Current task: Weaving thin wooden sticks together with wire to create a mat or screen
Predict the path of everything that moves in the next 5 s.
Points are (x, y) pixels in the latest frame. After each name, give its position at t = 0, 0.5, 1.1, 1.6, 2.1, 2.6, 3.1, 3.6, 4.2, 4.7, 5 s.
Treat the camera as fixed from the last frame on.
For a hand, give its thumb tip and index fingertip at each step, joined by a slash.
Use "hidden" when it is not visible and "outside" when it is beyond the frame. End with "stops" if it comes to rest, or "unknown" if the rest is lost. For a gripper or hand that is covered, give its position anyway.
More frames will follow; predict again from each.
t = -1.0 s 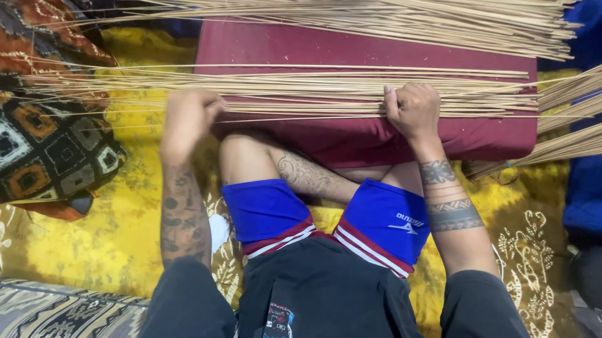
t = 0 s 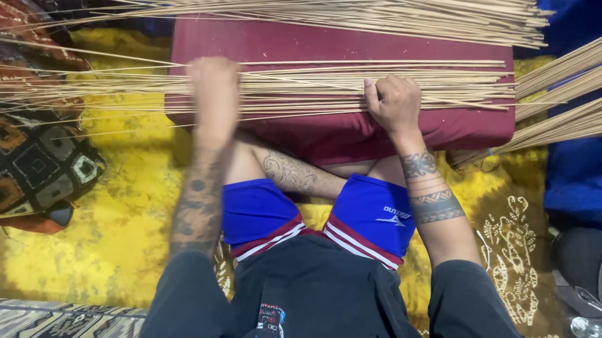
single thin wooden stick: hidden hidden hidden hidden hidden (293, 68) (283, 85) (261, 102) (261, 87) (268, 96) (268, 96)
left hand: (241, 74)/(239, 75) (252, 80)/(262, 79) (335, 104)/(342, 106) (285, 79)/(288, 73) (287, 79)/(288, 73) (284, 80)/(288, 72) (317, 97)/(311, 77) (286, 131)/(269, 111) (256, 89)/(251, 84) (226, 91)/(227, 91) (243, 101)/(242, 99)
right hand: (368, 79)/(382, 101) (368, 79)/(382, 102) (371, 80)/(380, 96) (360, 56)/(367, 48) (363, 20)/(366, 21) (348, 56)/(344, 58) (325, 94)/(322, 90) (354, 82)/(363, 85) (366, 79)/(373, 78) (383, 77)/(381, 74) (366, 78)/(372, 78)

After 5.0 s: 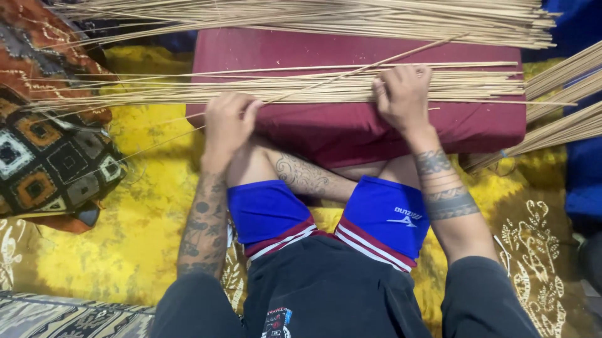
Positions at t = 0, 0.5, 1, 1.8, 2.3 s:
left hand: (259, 105)/(257, 103) (320, 101)/(320, 100) (324, 100)/(323, 99) (303, 100)/(300, 99) (261, 77)/(262, 81)
right hand: (374, 81)/(381, 82) (355, 100)/(361, 99) (352, 102)/(355, 99) (357, 96)/(364, 96) (356, 90)/(371, 100)

